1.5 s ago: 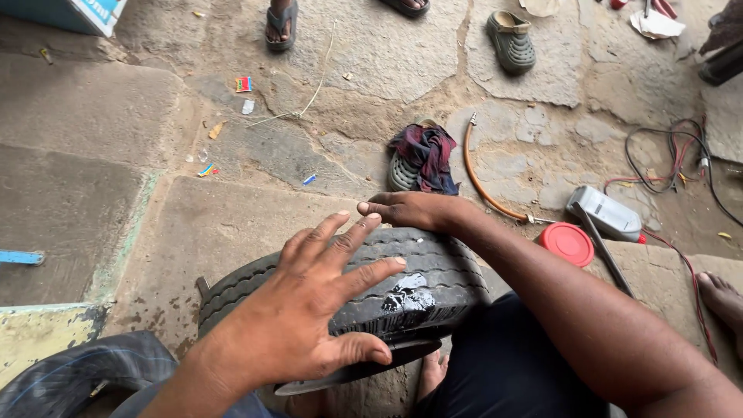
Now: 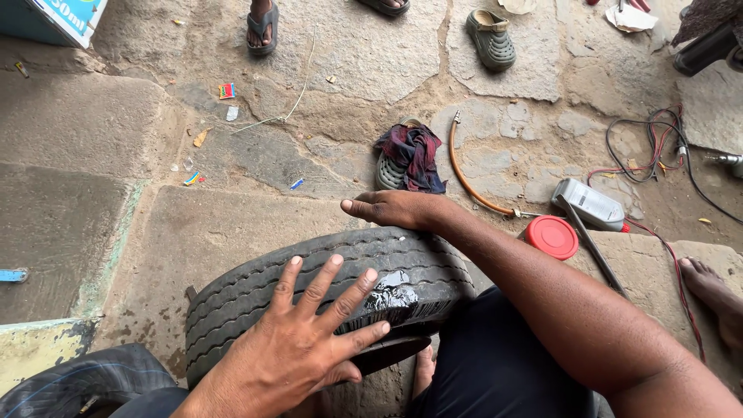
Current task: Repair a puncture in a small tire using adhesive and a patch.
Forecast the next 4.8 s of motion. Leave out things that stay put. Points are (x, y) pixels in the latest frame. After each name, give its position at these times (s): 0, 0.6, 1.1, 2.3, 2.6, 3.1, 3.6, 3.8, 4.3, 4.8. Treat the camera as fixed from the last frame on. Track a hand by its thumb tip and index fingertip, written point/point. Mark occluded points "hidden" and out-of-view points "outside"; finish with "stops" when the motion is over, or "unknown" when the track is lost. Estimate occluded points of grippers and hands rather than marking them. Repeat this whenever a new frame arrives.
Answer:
left hand: (359, 380)/(384, 326) (408, 362)/(399, 284) (380, 369)/(407, 314) (356, 364)/(385, 317) (348, 352)/(379, 305) (374, 349)/(379, 287) (352, 350)/(389, 311) (357, 359)/(392, 310) (337, 354)/(349, 304) (379, 374)/(411, 328)

